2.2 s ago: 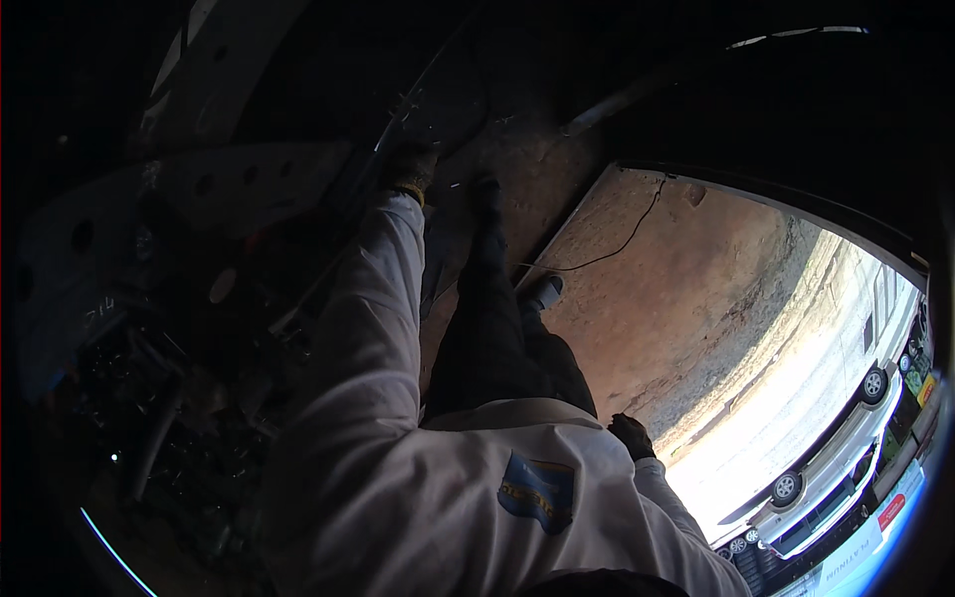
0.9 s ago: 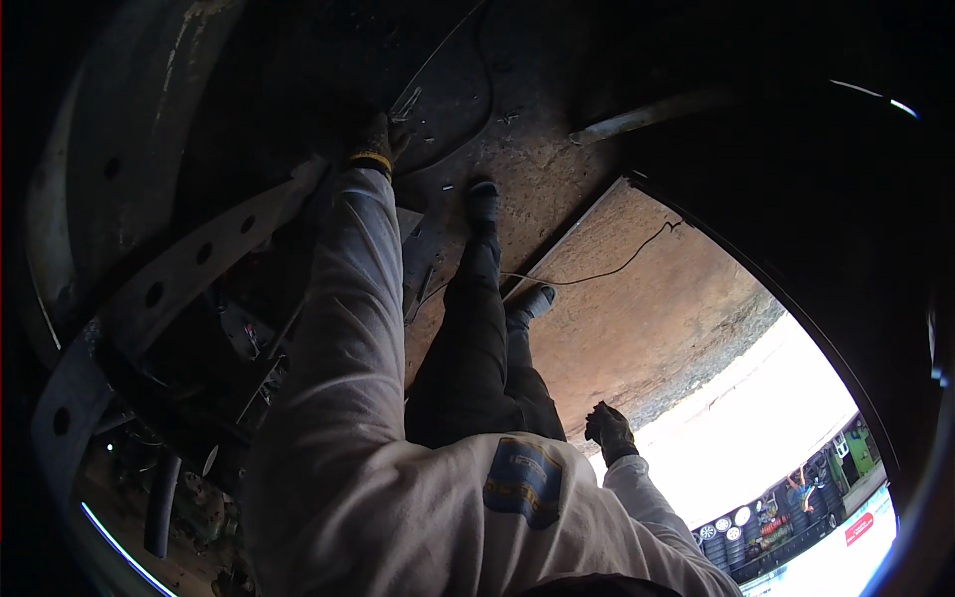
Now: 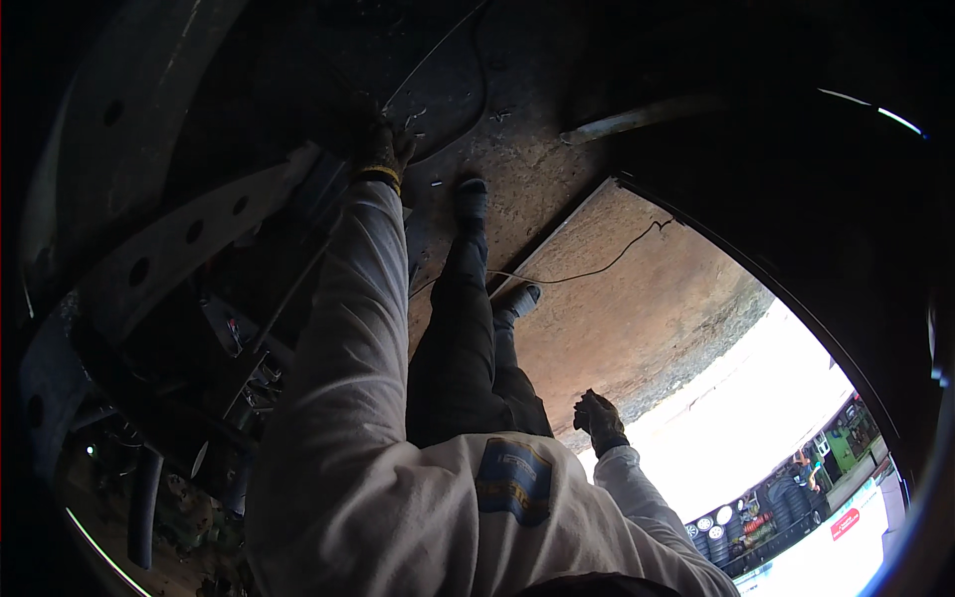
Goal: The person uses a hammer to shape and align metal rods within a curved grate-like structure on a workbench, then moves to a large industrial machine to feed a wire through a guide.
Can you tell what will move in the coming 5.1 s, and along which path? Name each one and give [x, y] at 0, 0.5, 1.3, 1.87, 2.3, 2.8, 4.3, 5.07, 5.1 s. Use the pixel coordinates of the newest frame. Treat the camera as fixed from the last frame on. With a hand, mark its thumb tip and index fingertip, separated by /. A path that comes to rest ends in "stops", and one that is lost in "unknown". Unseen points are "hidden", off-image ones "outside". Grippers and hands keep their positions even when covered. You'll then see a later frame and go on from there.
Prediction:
thin steel rod: hidden [396, 128] [514, 198] [579, 280] [580, 285] [593, 322] hidden hidden hidden
thin steel rod: hidden hidden hidden hidden [409, 152] [373, 210] hidden hidden hidden
left hand: [387, 125]/[386, 117] [426, 149]/[431, 144] [528, 309]/[526, 304] [401, 121]/[402, 122] [437, 179]/[444, 178] [393, 252]/[373, 250] unknown
right hand: [589, 391]/[583, 395] [586, 381]/[579, 386] [514, 267]/[508, 242] [575, 320]/[567, 327] [576, 329]/[571, 332] [592, 360]/[583, 360] [720, 18]/outside outside outside

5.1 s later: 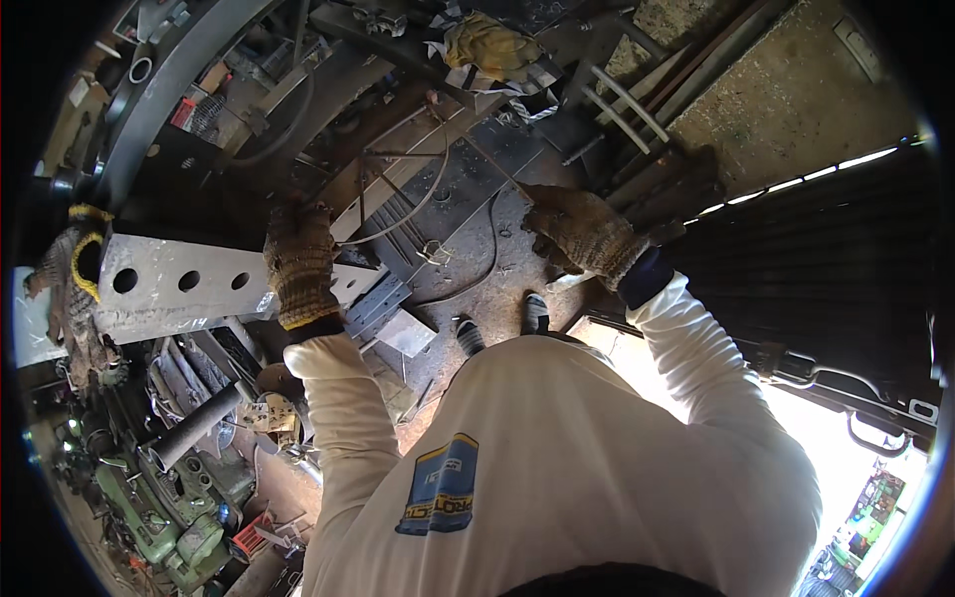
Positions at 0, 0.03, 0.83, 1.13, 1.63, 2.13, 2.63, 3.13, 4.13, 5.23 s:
thin steel rod: [500, 169] [500, 169] [482, 174] [455, 182] [468, 168] [471, 166] [458, 159] [454, 141] [456, 148] [455, 149]
left hand: [320, 206]/[306, 199] [319, 205]/[306, 198] [324, 205]/[316, 197] [330, 203]/[323, 196] [326, 205]/[319, 197] [322, 206]/[313, 197] [326, 214]/[314, 204] [322, 215]/[310, 200] [318, 228]/[307, 209] [317, 224]/[306, 210]
right hand: [532, 219]/[524, 196] [531, 220]/[522, 197] [508, 217]/[490, 211] [434, 219]/[421, 232] [449, 210]/[447, 228] [446, 193]/[438, 209] [439, 177]/[421, 187] [455, 162]/[437, 177] [434, 162]/[414, 174] [442, 169]/[424, 179]

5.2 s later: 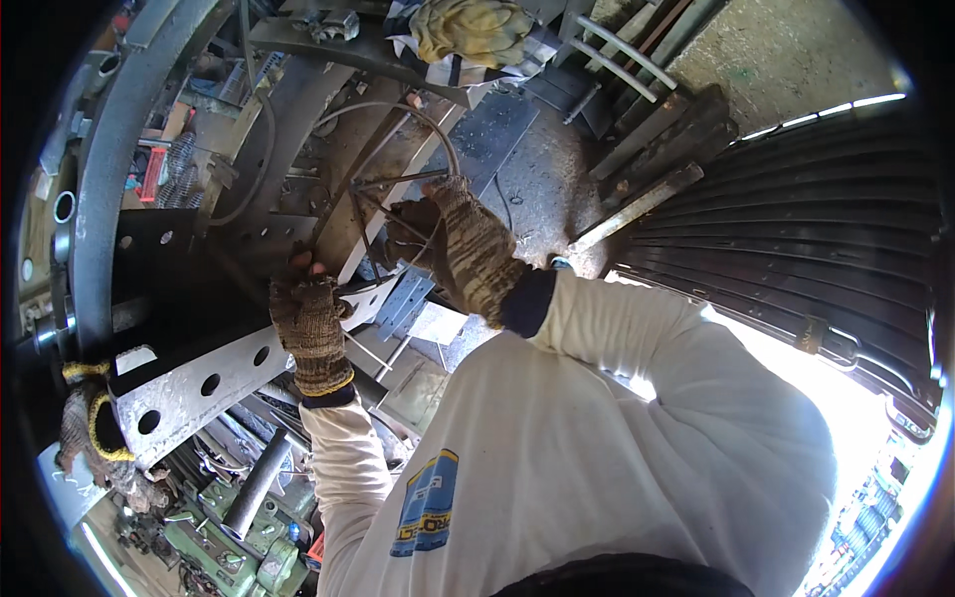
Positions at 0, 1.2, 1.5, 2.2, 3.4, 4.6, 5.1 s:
thin steel rod: [452, 154] [409, 203] [441, 183] [494, 155] [488, 162] [448, 143] [439, 135]
thin steel rod: hidden hidden [404, 427] [427, 403] [383, 396] [360, 381] [328, 369]
left hand: [320, 271]/[304, 257] [496, 298]/[474, 284] [528, 296]/[504, 281] [543, 286]/[520, 260] [506, 318]/[495, 301] [444, 318]/[437, 287] [418, 318]/[408, 278]
right hand: [443, 182]/[424, 195] [482, 333]/[460, 302] [552, 290]/[527, 261] [507, 173]/[507, 188] [509, 153]/[446, 190] [470, 131]/[432, 166] [465, 135]/[432, 169]

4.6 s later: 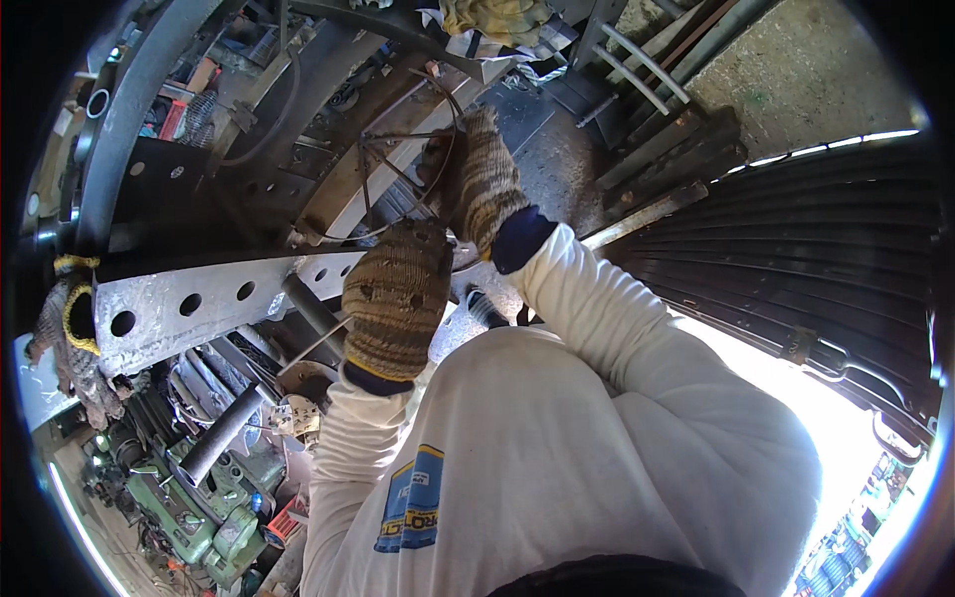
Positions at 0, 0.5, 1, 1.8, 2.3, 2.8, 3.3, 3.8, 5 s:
thin steel rod: [458, 112] [451, 103] [450, 129] [454, 127] [453, 125] [451, 121] [465, 130] [469, 130] hidden
thin steel rod: [337, 327] [308, 311] [310, 317] [308, 316] [307, 316] [291, 308] [323, 333] [326, 342] hidden
left hand: [430, 277]/[427, 245] [405, 275]/[400, 234] [408, 271]/[405, 238] [385, 226]/[376, 210] [400, 239]/[391, 226] [388, 229]/[380, 222] [417, 250]/[405, 235] [419, 252]/[406, 235] [396, 264]/[368, 222]
right hand: [481, 104]/[440, 131] [475, 107]/[439, 134] [457, 161]/[425, 159] [433, 190]/[425, 163] [452, 175]/[425, 160] [430, 178]/[424, 167] [448, 167]/[444, 179] [465, 161]/[451, 170] [475, 199]/[457, 185]

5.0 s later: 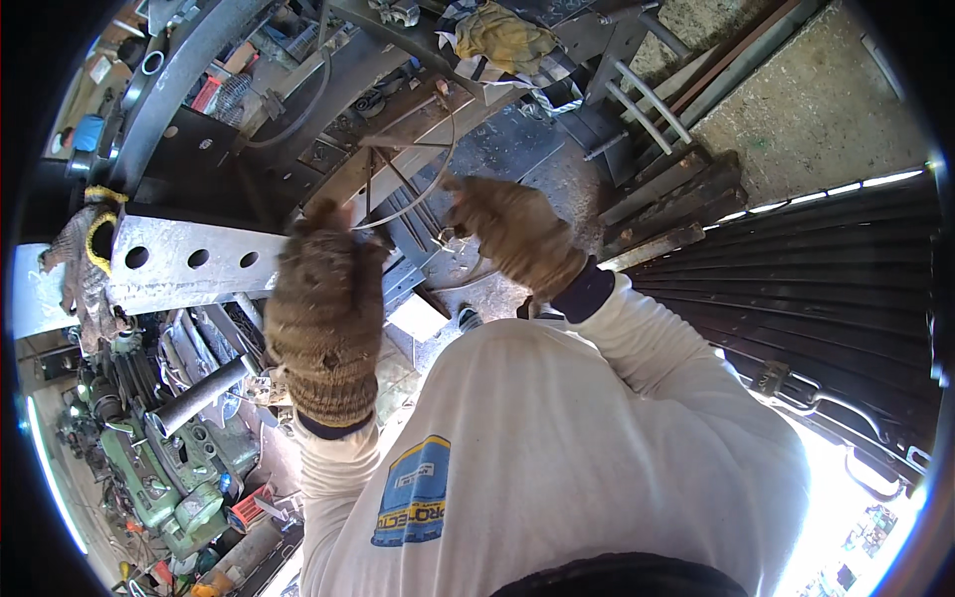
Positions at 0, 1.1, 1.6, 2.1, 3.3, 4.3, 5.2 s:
thin steel rod: hidden [481, 131] [406, 160] hidden [489, 134] [482, 142] [469, 142]
thin steel rod: hidden [365, 354] [363, 385] [268, 223] [269, 186] hidden [347, 135]
left hand: [377, 252]/[357, 210] [486, 252]/[470, 242] [444, 271]/[432, 257] [344, 260]/[330, 244] [270, 253]/[274, 251] [311, 158]/[297, 160] [331, 160]/[317, 153]
right hand: [455, 205]/[443, 193] [484, 149]/[475, 160] [444, 163]/[433, 166] [412, 316]/[389, 286] [510, 161]/[505, 151] [506, 159]/[485, 155] [457, 152]/[448, 168]

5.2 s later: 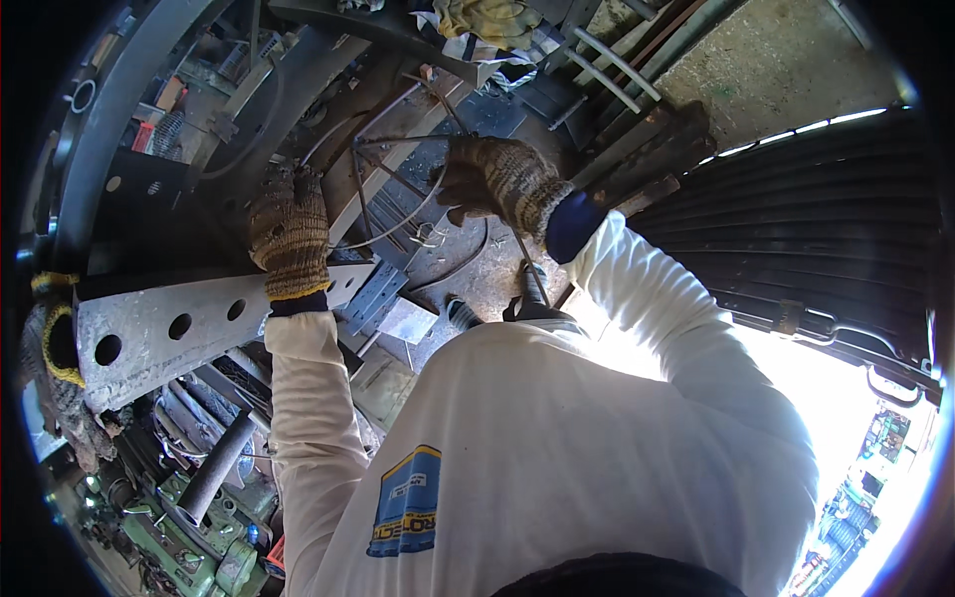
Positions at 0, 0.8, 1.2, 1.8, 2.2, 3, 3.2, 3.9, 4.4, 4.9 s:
right hand: [453, 143]/[443, 161] [445, 157]/[428, 170] [460, 163]/[435, 179] [442, 149]/[424, 167] [444, 153]/[427, 170] [447, 140]/[431, 160] [455, 150]/[433, 168] [441, 139]/[421, 155] [442, 147]/[415, 160] [443, 136]/[422, 151]

